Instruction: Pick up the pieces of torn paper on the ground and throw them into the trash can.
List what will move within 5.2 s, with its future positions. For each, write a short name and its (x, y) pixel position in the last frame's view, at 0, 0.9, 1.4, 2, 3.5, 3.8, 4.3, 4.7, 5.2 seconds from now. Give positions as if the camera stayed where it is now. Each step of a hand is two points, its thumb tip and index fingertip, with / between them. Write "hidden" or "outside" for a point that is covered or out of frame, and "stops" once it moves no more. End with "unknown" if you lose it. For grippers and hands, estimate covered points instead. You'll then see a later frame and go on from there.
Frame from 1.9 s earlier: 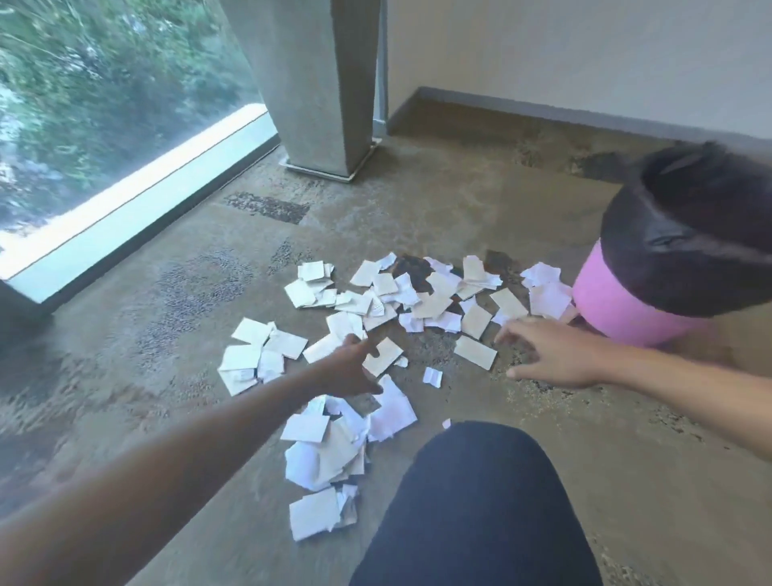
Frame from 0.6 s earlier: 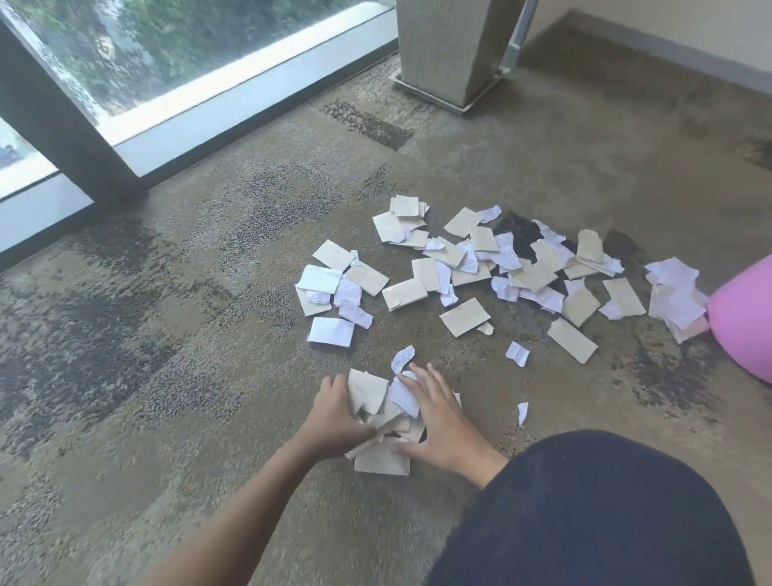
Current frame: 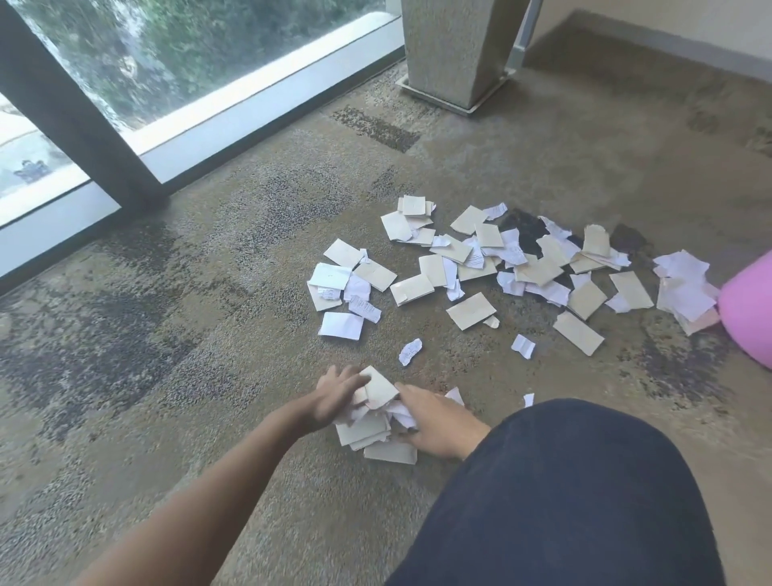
bunch of beige paper pieces: (367, 413) (378, 419) (384, 434) (391, 425) outside outside hidden hidden hidden
bunch of white and beige paper scraps: (401, 417) (450, 435) (441, 459) (444, 461) outside outside hidden hidden hidden
left hand: (372, 380)/(368, 380) (415, 489)/(416, 386) (398, 471)/(401, 425) (404, 464)/(409, 413) outside outside outside outside (525, 361)/(549, 357)
right hand: (395, 429)/(394, 400) (453, 480)/(428, 404) (427, 478)/(423, 427) (434, 481)/(434, 434) outside outside outside outside (575, 410)/(560, 378)

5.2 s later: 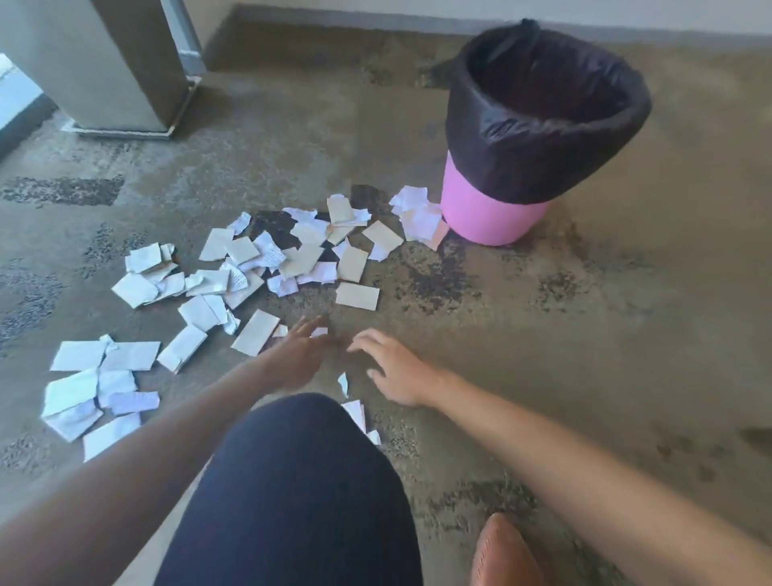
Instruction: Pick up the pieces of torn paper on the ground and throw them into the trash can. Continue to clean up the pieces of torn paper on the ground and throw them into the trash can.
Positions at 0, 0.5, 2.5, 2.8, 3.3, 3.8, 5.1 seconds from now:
small white paper scraps: (355, 414) (349, 428) (411, 365) (358, 328) (288, 325) (286, 307) (280, 338)
small square white scrap: (318, 331) hidden hidden hidden (189, 413) hidden hidden
crumpled white paper scrap: (215, 412) (215, 412) (215, 412) (215, 412) (215, 412) (211, 409) (190, 410)
beige rectangular paper piece: (256, 332) (256, 332) (256, 332) (256, 332) (256, 332) (255, 316) (275, 351)
left hand: (321, 353)/(342, 336) (308, 358)/(318, 345) (331, 394)/(325, 396) (194, 406)/(196, 427) (220, 404)/(183, 422) (210, 404)/(199, 413) (198, 407)/(182, 413)
right hand: (374, 371)/(352, 351) (343, 455)/(339, 398) (398, 365)/(383, 368) (342, 331)/(346, 343) (256, 334)/(297, 328) (262, 321)/(277, 309) (276, 338)/(284, 340)

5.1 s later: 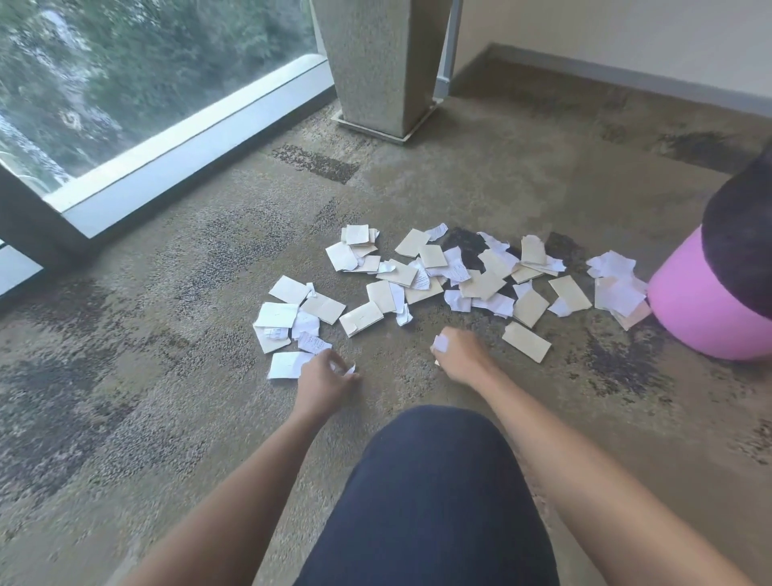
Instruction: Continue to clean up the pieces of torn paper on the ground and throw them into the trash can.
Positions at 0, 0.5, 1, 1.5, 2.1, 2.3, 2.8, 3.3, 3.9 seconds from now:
small white paper scraps: (440, 344) (614, 225) outside outside hidden hidden hidden hidden hidden
crumpled white paper scrap: (350, 371) (377, 340) hidden hidden hidden hidden hidden hidden hidden
beige rectangular paper piece: (438, 355) (648, 313) outside outside hidden hidden hidden hidden hidden
handful of beige and white paper pieces: (481, 290) (481, 290) (481, 290) (481, 290) (481, 290) (481, 290) (481, 290) (489, 289) (488, 307)
handful of white and beige scraps: (528, 257) (528, 257) (528, 257) (528, 257) (528, 257) (528, 257) (528, 257) (511, 251) (493, 270)
left hand: (359, 372)/(347, 371) (383, 346)/(379, 357) (756, 200)/outside outside (611, 189)/(613, 191) (523, 264)/(502, 251) (493, 268)/(480, 253) (491, 301)/(485, 259) (486, 305)/(473, 287)
right hand: (441, 344)/(447, 349) (592, 231)/(607, 237) outside outside outside (665, 163)/(683, 139) (552, 262)/(548, 249) (487, 248)/(511, 230) (505, 278)/(506, 256)

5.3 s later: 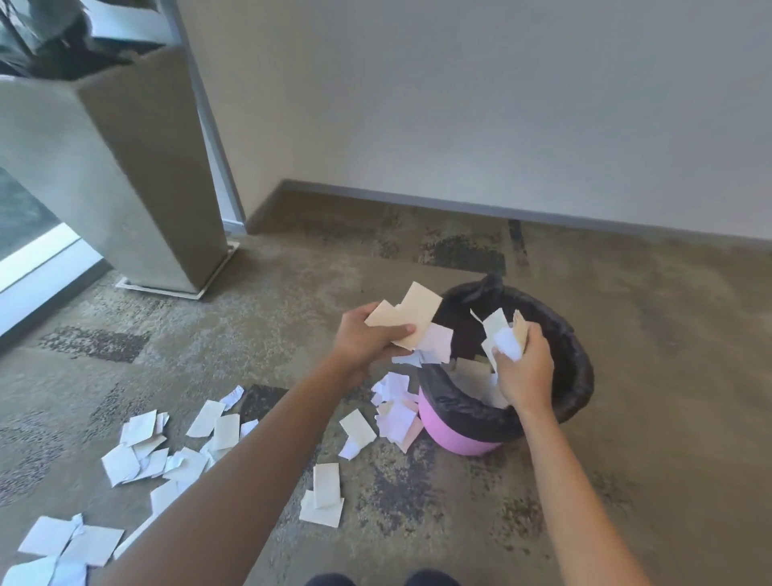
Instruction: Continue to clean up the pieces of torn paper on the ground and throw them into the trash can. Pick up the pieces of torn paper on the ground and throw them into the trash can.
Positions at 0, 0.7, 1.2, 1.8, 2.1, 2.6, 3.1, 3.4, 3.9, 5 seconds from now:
beige paper rectangles: (322, 499) (322, 499) (322, 499) (322, 499) (334, 501) (342, 514) (323, 476) (338, 400) (463, 331) hidden
bunch of mostly white paper scraps: (397, 411) (397, 411) (397, 411) (393, 408) (394, 409) (389, 432) (355, 408) (434, 324) (503, 356) hidden
left hand: (412, 335)/(405, 322) (468, 326)/(468, 320) (349, 461)/(335, 424) (319, 538)/(339, 456) (312, 539)/(337, 462) (320, 517)/(339, 486) (316, 472)/(321, 466) (334, 407)/(338, 399) (464, 345)/(457, 328) (335, 466)/(329, 421)
right hand: (496, 349)/(512, 332) (516, 367)/(527, 340) (410, 374)/(395, 358) (385, 436)/(387, 379) (380, 438)/(393, 384) (375, 441)/(385, 412) (354, 387)/(360, 387) (449, 321)/(448, 312) (517, 346)/(510, 332) (361, 408)/(372, 381)

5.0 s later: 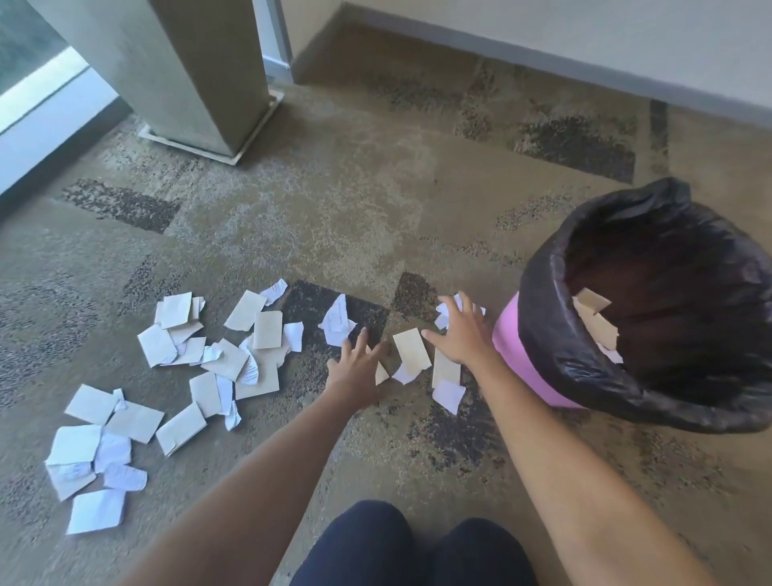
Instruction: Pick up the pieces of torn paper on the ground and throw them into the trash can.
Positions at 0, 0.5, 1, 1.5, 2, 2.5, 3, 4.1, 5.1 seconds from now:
beige piece with white scraps: (338, 321) (354, 362) (337, 321) (342, 327) (371, 297) (602, 252) hidden hidden hidden
small stack of beige paper pieces: (411, 350) (417, 351) (398, 370) (408, 365) (437, 368) (717, 302) hidden hidden hidden
few beige paper pieces: (181, 429) (181, 429) (181, 429) (181, 429) (181, 429) (181, 429) (181, 429) (181, 429) (173, 407)
large handful of mixed paper scraps: (255, 360) (255, 360) (255, 360) (255, 360) (255, 360) (255, 360) (255, 360) (254, 359) (195, 406)
left hand: (388, 391)/(383, 339) (357, 373)/(349, 353) (349, 338)/(345, 334) (344, 342)/(337, 330) (382, 298)/(374, 298) (625, 276)/(610, 255) (525, 305)/(516, 279) (247, 411)/(196, 351) (194, 440)/(176, 395)
right hand: (424, 332)/(440, 301) (392, 343)/(425, 312) (376, 392)/(399, 351) (419, 386)/(412, 372) (421, 358)/(426, 348) (690, 288)/(724, 267) (654, 299)/(706, 262) (219, 360)/(268, 304) (193, 415)/(203, 387)

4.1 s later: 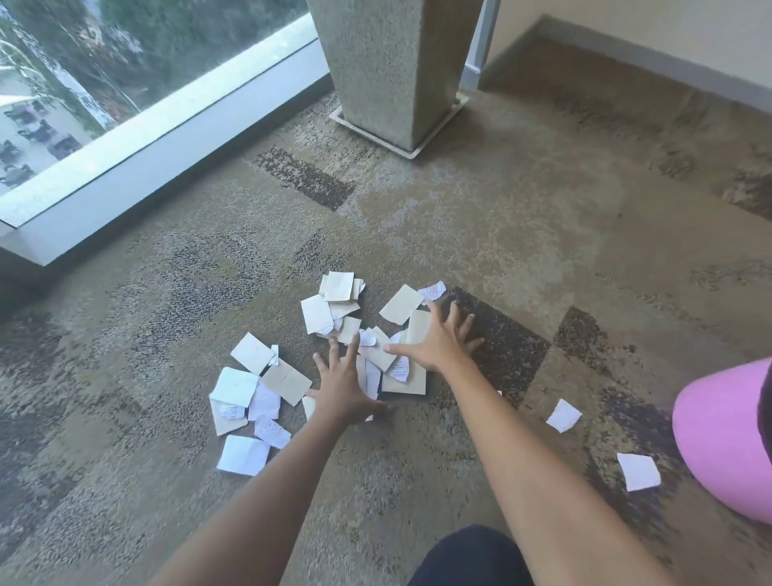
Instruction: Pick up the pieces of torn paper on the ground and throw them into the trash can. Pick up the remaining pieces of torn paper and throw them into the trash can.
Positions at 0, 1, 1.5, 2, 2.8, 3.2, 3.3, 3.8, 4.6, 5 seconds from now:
few beige paper pieces: (323, 401) (322, 380) (319, 374) (366, 376) outside hidden hidden hidden hidden hidden
large handful of mixed paper scraps: (402, 355) (340, 385) (396, 383) (608, 436) outside hidden hidden hidden hidden hidden
left hand: (393, 406)/(353, 332) (341, 420)/(331, 370) (348, 413)/(330, 395) (403, 404)/(400, 395) outside outside (748, 415)/(751, 378) (515, 440)/(505, 390) (481, 415)/(494, 410) (479, 416)/(489, 406)
right hand: (379, 348)/(425, 304) (343, 394)/(354, 369) (410, 410)/(405, 400) (592, 449)/(594, 444) outside outside outside (624, 489)/(638, 448) (579, 439)/(577, 421) (567, 438)/(556, 410)

